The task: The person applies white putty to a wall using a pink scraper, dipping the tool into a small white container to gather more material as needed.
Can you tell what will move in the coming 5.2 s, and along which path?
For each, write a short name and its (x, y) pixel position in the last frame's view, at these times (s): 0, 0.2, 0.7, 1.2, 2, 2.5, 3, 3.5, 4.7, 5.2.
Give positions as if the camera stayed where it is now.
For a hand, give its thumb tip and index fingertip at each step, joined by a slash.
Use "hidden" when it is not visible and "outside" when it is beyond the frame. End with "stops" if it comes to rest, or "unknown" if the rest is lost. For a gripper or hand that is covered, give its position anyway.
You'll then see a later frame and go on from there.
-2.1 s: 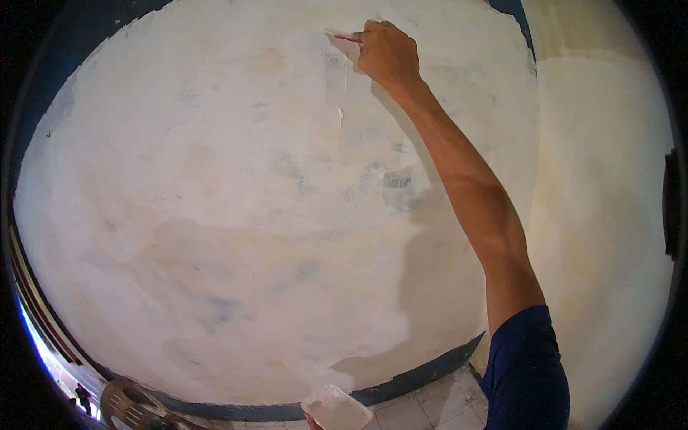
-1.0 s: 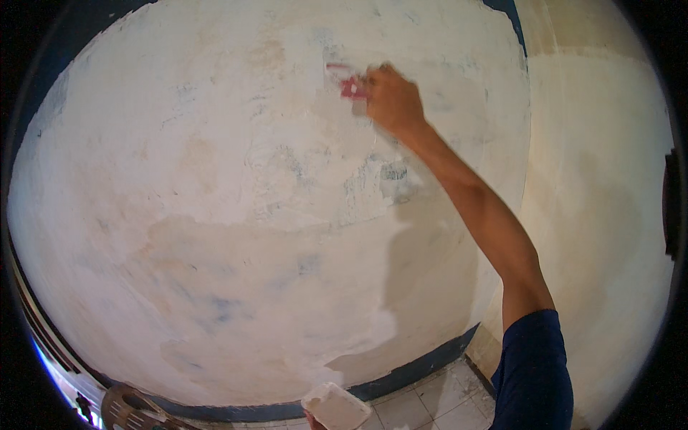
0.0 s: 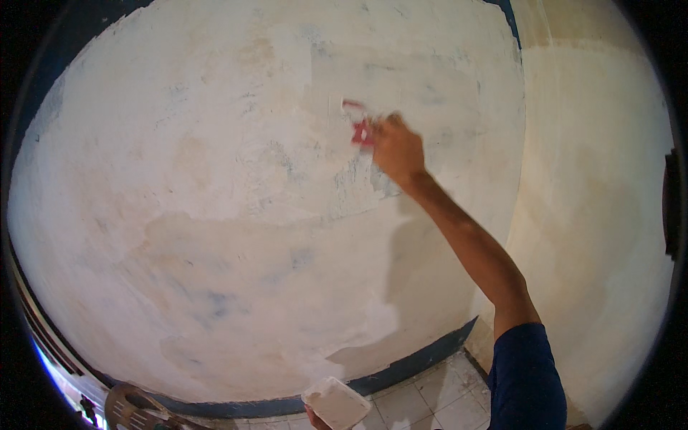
pink putty scraper: (362, 121) (349, 209) (363, 231) (357, 212) (379, 190) (388, 192) (378, 212) (375, 221) (344, 164) (352, 196)
small white putty container: (337, 403) (337, 403) (334, 403) (336, 404) (330, 402) (332, 402) (330, 407) (329, 403) (321, 402) (319, 400)
left hand: (305, 406)/(320, 391) (305, 406)/(320, 391) (303, 406)/(320, 391) (307, 407)/(321, 394) (298, 405)/(314, 388) (302, 404)/(317, 389) (298, 409)/(315, 393) (299, 406)/(314, 390) (289, 405)/(305, 386) (286, 402)/(303, 386)
right hand: (378, 146)/(368, 129) (367, 224)/(351, 209) (381, 239)/(367, 225) (373, 227)/(358, 214) (395, 202)/(383, 185) (403, 206)/(393, 188) (394, 222)/(381, 206) (391, 236)/(378, 221) (359, 180)/(348, 163) (367, 215)/(351, 199)

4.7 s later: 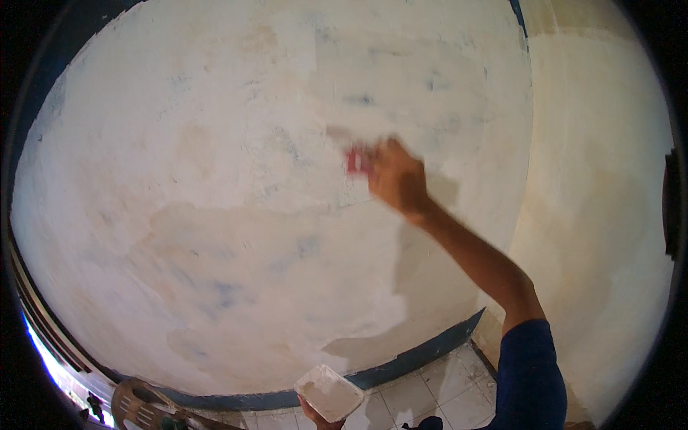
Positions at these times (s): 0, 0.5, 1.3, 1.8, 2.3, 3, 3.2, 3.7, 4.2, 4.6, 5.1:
pink putty scraper: (356, 150) (364, 183) (385, 194) (360, 188) (447, 76) (429, 160) (418, 149) (466, 66) (439, 169) (411, 167) (485, 57)
small white putty container: (329, 393) (327, 391) (332, 394) (327, 392) (322, 391) (339, 389) (339, 390) (339, 392) (346, 392) (355, 392) (347, 390)
left hand: (297, 396)/(314, 377) (295, 393)/(311, 377) (300, 395)/(317, 380) (295, 393)/(312, 377) (295, 391)/(311, 378) (308, 390)/(323, 374) (308, 391)/(323, 374) (309, 394)/(325, 377) (320, 396)/(333, 381) (327, 394)/(341, 379) (321, 399)/(333, 383)
right hand: (371, 166)/(360, 149) (380, 202)/(363, 186) (398, 207)/(387, 192) (372, 204)/(362, 190) (458, 83)/(461, 81) (439, 176)/(431, 157) (427, 171)/(422, 153) (471, 80)/(472, 73) (451, 181)/(443, 168) (425, 182)/(417, 168) (487, 69)/(486, 63)

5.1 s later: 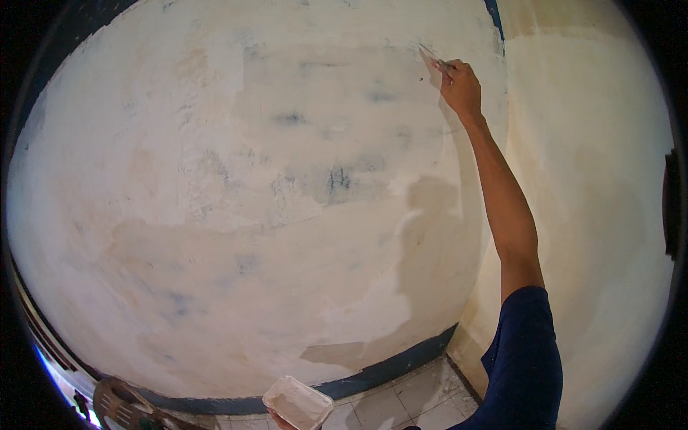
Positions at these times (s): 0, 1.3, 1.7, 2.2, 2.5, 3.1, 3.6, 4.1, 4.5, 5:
pink putty scraper: (439, 63) (442, 127) (436, 120) (419, 102) (426, 134) (379, 190) (344, 169) (283, 336) (281, 371) (273, 388)
small white putty container: (298, 403) (307, 400) (307, 399) (306, 400) (305, 400) (296, 404) (287, 403) (286, 386) (278, 391) (282, 392)
left hand: (271, 410)/(284, 395) (280, 402)/(292, 389) (278, 404)/(291, 391) (279, 404)/(292, 391) (278, 404)/(291, 390) (270, 408)/(282, 394) (260, 405)/(272, 393) (248, 390)/(267, 373) (245, 392)/(265, 377) (257, 393)/(277, 382)
right hand: (440, 77)/(440, 70) (454, 140)/(445, 123) (449, 132)/(440, 115) (432, 119)/(425, 103) (439, 145)/(432, 131) (398, 193)/(387, 179) (357, 187)/(351, 170) (297, 340)/(298, 336) (289, 376)/(286, 364) (280, 396)/(274, 385)

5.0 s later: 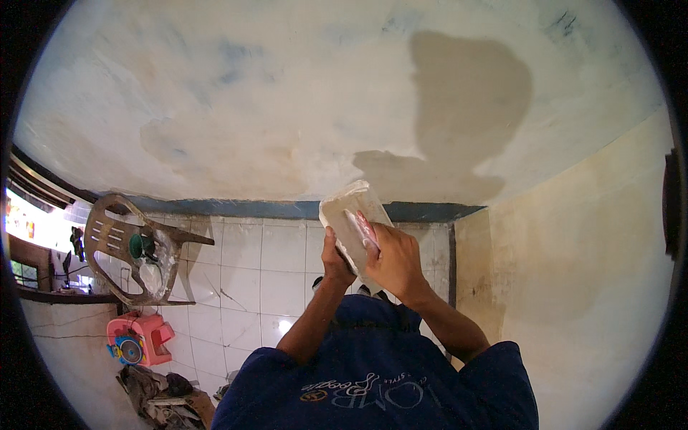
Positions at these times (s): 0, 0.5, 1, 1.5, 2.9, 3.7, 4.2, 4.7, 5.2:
pink putty scraper: (362, 230) (360, 231) (374, 226) (374, 229) (392, 227) (382, 226) (387, 221) (385, 218) (380, 230)
small white putty container: (355, 230) (354, 238) (353, 241) (357, 243) (363, 244) (357, 237) (361, 236) stops
right hand: (370, 244)/(367, 226) (366, 245)/(368, 231) (384, 236)/(386, 222) (379, 244)/(385, 232) (399, 242)/(402, 229) (389, 242)/(392, 230) (388, 239)/(386, 219) (387, 235)/(383, 214) (388, 245)/(387, 229)

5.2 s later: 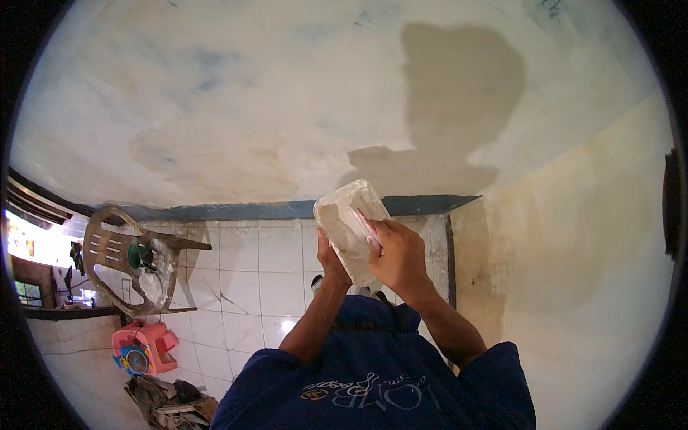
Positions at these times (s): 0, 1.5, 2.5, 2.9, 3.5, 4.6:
pink putty scraper: (365, 226) (419, 168) hidden hidden hidden outside
small white putty container: (353, 231) (344, 236) (269, 234) (279, 230) (297, 230) (294, 235)
left hand: (314, 228)/(341, 210) (304, 227)/(333, 211) (233, 231)/(259, 206) (245, 228)/(269, 209) (265, 228)/(286, 210) (262, 235)/(288, 214)
right hand: (374, 241)/(372, 225) (445, 169)/(428, 161) unknown

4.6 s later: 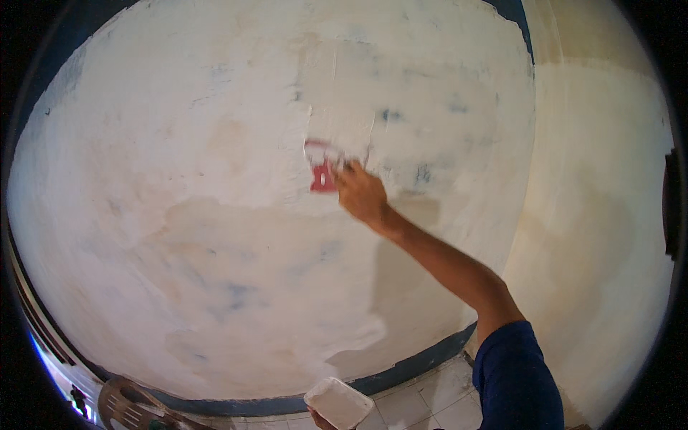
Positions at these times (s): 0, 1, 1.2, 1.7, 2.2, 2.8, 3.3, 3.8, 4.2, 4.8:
pink putty scraper: (328, 164) (335, 112) (316, 168) (322, 190) (327, 172) (350, 239) (347, 234) (403, 84) (386, 186) (409, 207)
small white putty container: (339, 403) (330, 404) (328, 404) (320, 405) (323, 407) (317, 407) (327, 406) (329, 403) (336, 400) (337, 400)
left hand: (311, 408)/(328, 390) (301, 407)/(319, 389) (298, 407)/(316, 388) (288, 406)/(304, 388) (289, 409)/(305, 392) (290, 411)/(306, 395) (300, 410)/(320, 392) (301, 407)/(318, 390) (308, 404)/(325, 386) (310, 405)/(328, 386)
right hand: (349, 185)/(337, 164) (356, 138)/(342, 118) (335, 181)/(323, 162) (338, 210)/(330, 194) (346, 188)/(330, 171) (370, 246)/(357, 234) (368, 239)/(354, 229) (417, 104)/(409, 89) (406, 194)/(393, 183) (419, 219)/(411, 205)

